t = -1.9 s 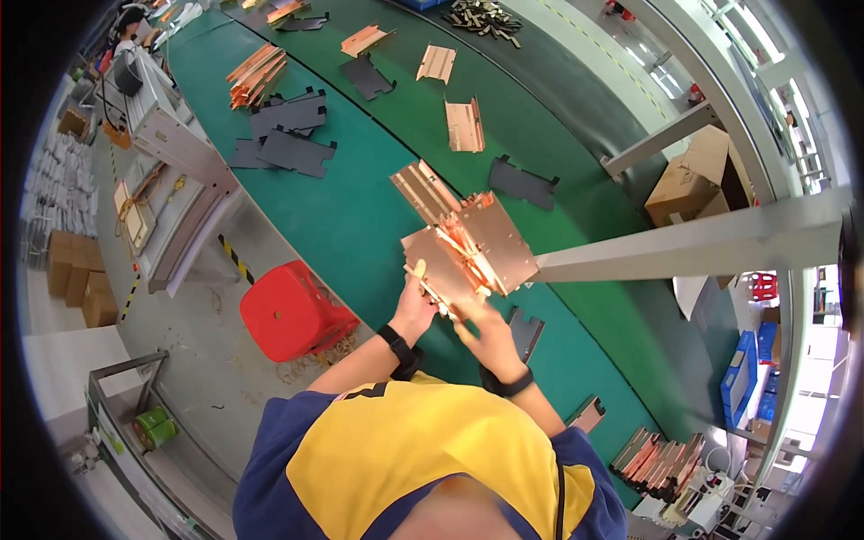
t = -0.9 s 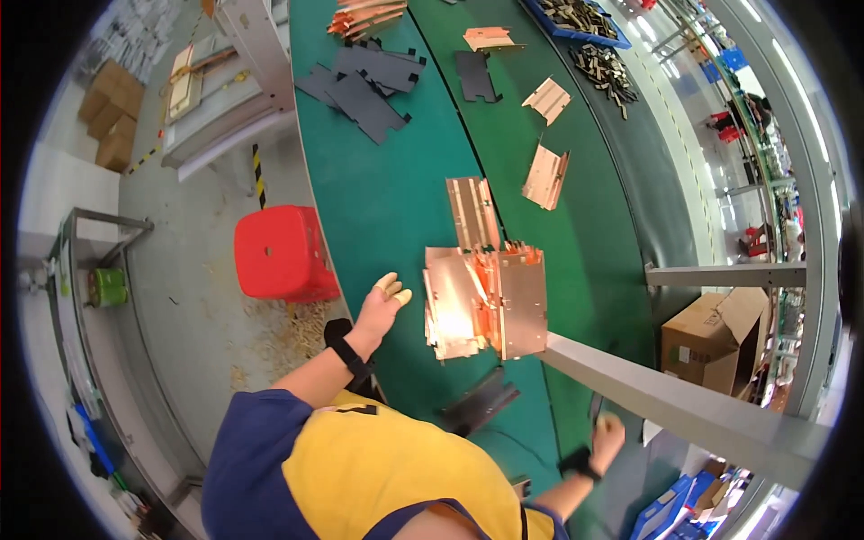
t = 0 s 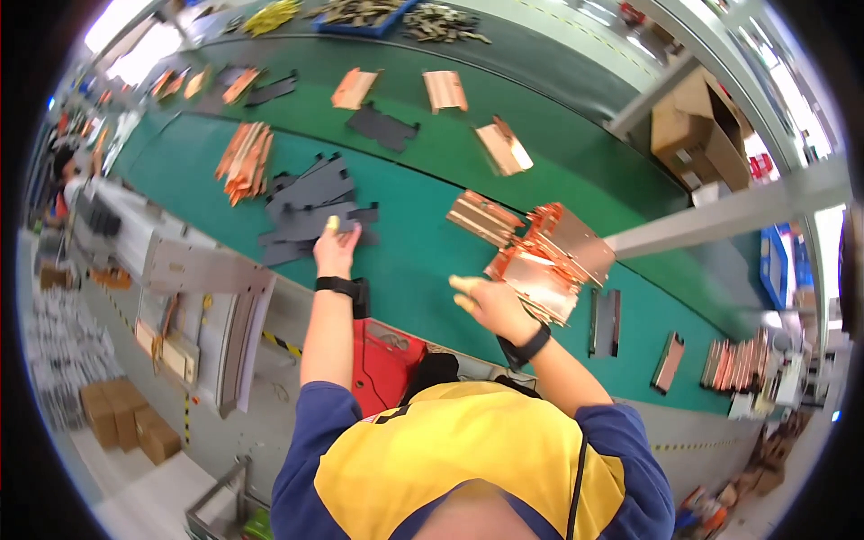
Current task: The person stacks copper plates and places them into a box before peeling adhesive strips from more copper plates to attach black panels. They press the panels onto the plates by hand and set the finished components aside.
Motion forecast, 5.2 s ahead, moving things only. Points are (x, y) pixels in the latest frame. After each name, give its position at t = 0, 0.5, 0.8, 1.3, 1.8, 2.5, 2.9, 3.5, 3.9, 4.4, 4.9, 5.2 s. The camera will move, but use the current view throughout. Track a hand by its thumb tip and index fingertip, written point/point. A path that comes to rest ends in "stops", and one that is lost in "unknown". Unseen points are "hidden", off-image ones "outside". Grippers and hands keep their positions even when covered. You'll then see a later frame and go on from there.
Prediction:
flat black panel: (328, 220) (344, 229) (344, 229) hidden hidden hidden hidden hidden hidden hidden hidden hidden
copper plate with black panel: (668, 362) (668, 362) (668, 362) (661, 358) (676, 358) (651, 358) (650, 363) (651, 362) (655, 361) (670, 362) (682, 371) (672, 377)
copper plate with black panel: hidden hidden hidden (713, 363) (713, 363) (713, 363) (713, 363) (711, 365) (711, 367) (670, 363) (683, 359) (667, 367)
left hand: (335, 219)/(341, 221) (521, 340)/(523, 339) (587, 379)/(587, 375) (644, 333)/(637, 332) (643, 333)/(637, 335) (632, 338)/(628, 337) (626, 348)/(622, 345) (627, 349)/(624, 346) (632, 350)/(630, 346) (651, 353)/(645, 354) (663, 374)/(666, 351) (651, 382)/(663, 356)
right hand: (460, 298)/(455, 279) (577, 376)/(579, 370) (583, 427)/(585, 423) (639, 397)/(652, 396) (637, 354)/(665, 354) (684, 387)/(690, 389) (695, 371)/(711, 379) (693, 375)/(706, 387) (690, 379)/(702, 387) (640, 382)/(661, 380) (662, 379)/(677, 360) (645, 385)/(665, 356)

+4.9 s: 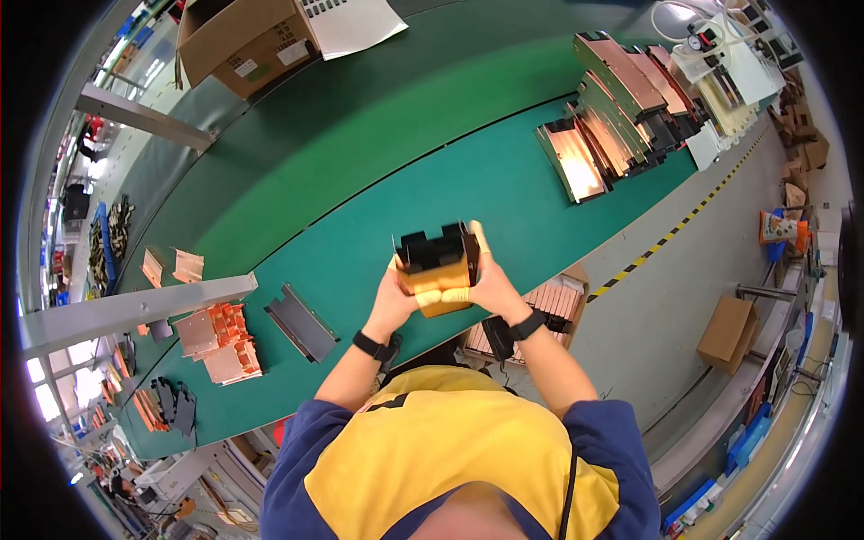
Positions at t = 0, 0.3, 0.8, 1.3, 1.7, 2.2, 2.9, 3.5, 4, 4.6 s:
copper plate with black panel: (436, 277) (421, 305) (448, 336) (542, 384) (521, 338) (550, 334) (524, 312) (501, 306) (501, 310) (509, 315)
copper plate with black panel: (439, 247) (419, 286) (441, 314) (545, 376) (525, 332) (557, 331) (530, 304) (504, 297) (503, 302) (511, 307)
left hand: (435, 289)/(420, 254) (431, 311)/(413, 269) (449, 322)/(430, 295) (526, 380)/(530, 363) (510, 332)/(518, 317) (503, 302)/(487, 301) (507, 312)/(496, 304) (510, 322)/(505, 311) (493, 317)/(489, 314) (503, 308)/(489, 294)
right hand: (441, 296)/(471, 229) (428, 320)/(439, 249) (440, 341)/(454, 282) (541, 401)/(561, 361) (525, 348)/(534, 329) (551, 350)/(566, 344) (535, 325)/(548, 314) (515, 316)/(524, 300) stops

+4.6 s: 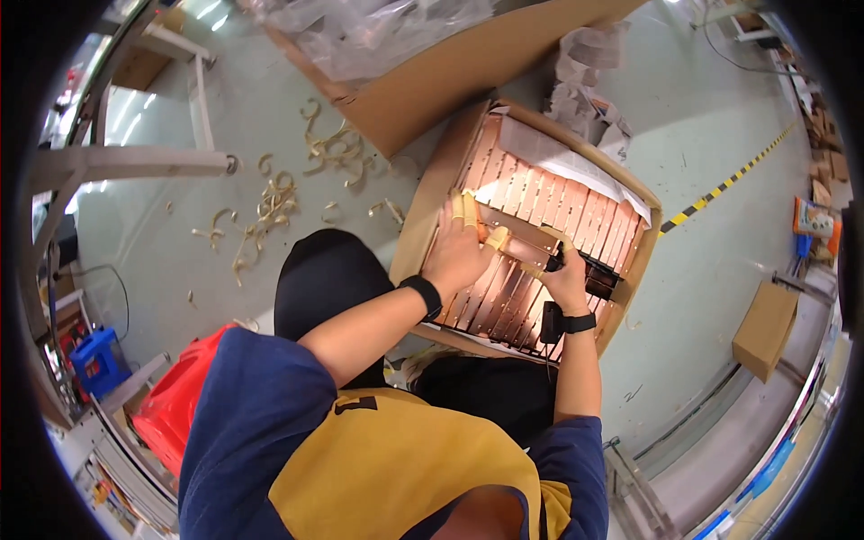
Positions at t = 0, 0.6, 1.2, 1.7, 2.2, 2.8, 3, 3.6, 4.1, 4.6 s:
copper plate with black panel: (516, 246) (535, 176) stops
copper plate with black panel: (521, 228) (526, 199) stops
left hand: (500, 233)/(471, 202) (475, 244)/(477, 205) (437, 198)/(429, 184) (479, 232)/(489, 219) (461, 218)/(457, 220) (441, 210)/(437, 210) (447, 214)/(441, 217) (449, 217)/(446, 220) (449, 205)/(446, 207) (446, 207)/(445, 207)
right hand: (524, 266)/(544, 230) (541, 184)/(541, 177) (603, 274)/(599, 268) (611, 271)/(620, 264) (616, 265)/(622, 258) (550, 244)/(556, 235) (475, 225)/(480, 226) (474, 245)/(483, 245) (472, 238)/(476, 239) (466, 237)/(469, 238)

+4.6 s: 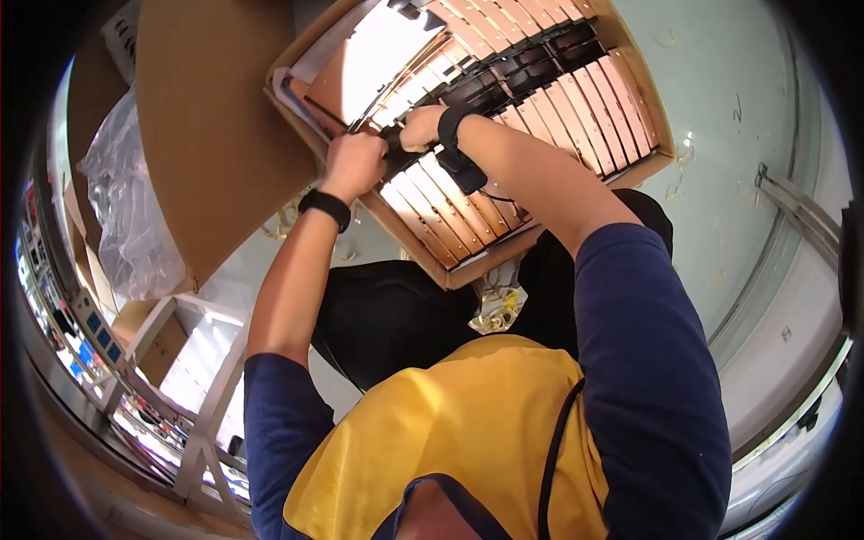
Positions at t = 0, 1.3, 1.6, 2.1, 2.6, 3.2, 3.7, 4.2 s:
left hand: (376, 160)/(377, 159) (433, 173)/(412, 147) (431, 168)/(409, 149) (420, 185)/(408, 175) (414, 187)/(407, 178) (413, 166)/(405, 152) (466, 120)/(468, 121) (466, 118)/(466, 121)
right hand: (423, 154)/(431, 148) (420, 143)/(438, 137) (425, 146)/(435, 140) (422, 162)/(429, 158) (415, 167)/(423, 159) (451, 106)/(464, 106) (586, 42)/(593, 29) (588, 42)/(587, 38)

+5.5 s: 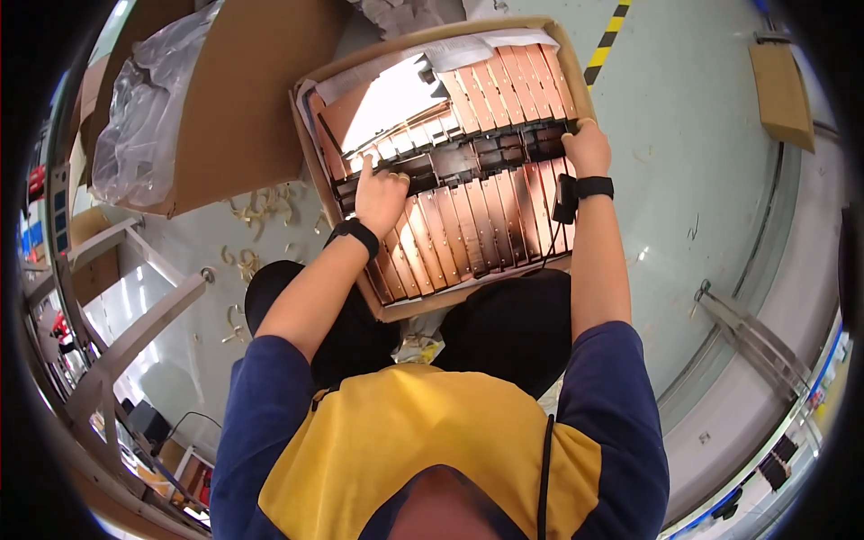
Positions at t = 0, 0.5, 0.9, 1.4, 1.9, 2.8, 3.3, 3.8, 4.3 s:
left hand: (393, 182)/(394, 184) (440, 171)/(444, 168) (477, 161)/(474, 161) (469, 165)/(468, 167) (469, 162)/(464, 166) (457, 169)/(454, 171) (496, 155)/(493, 148) (508, 146)/(504, 156) (502, 149)/(500, 157)
right hand: (561, 134)/(576, 124) (556, 151)/(563, 143) (554, 147)/(561, 139) (557, 140)/(557, 139) (554, 143)/(555, 142) (545, 147)/(546, 142) (550, 150)/(550, 148) (536, 145)/(535, 143) (535, 147)/(535, 145)

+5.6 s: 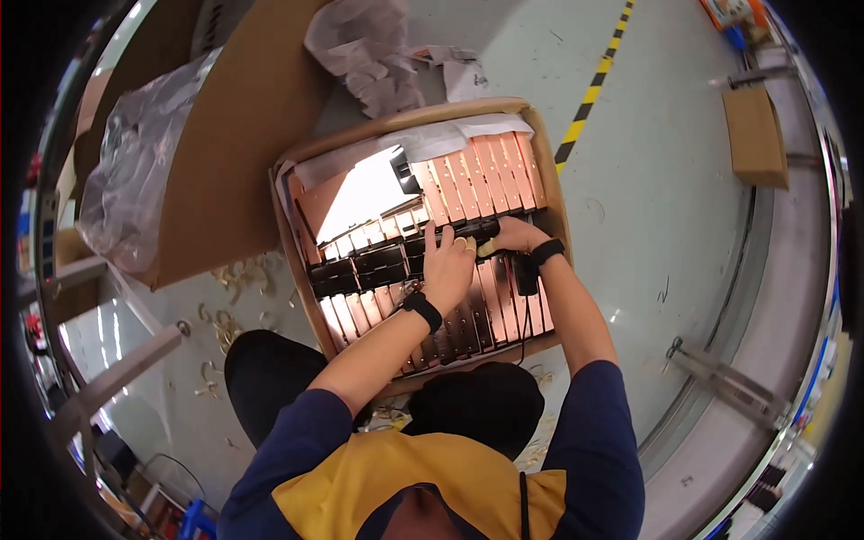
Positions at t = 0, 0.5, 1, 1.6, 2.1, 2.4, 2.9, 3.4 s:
left hand: (463, 256)/(467, 243) (447, 259)/(452, 256) (458, 258)/(459, 259) (463, 259)/(465, 261) (463, 266)/(465, 268) (465, 272)/(467, 273) (457, 269)/(462, 267) (459, 276)/(464, 269)
right hand: (480, 253)/(483, 241) (484, 258)/(486, 249) (518, 245)/(514, 246) (510, 252)/(510, 247) (507, 260)/(511, 258) (510, 269)/(514, 268) (490, 260)/(495, 255) (493, 266)/(493, 265)

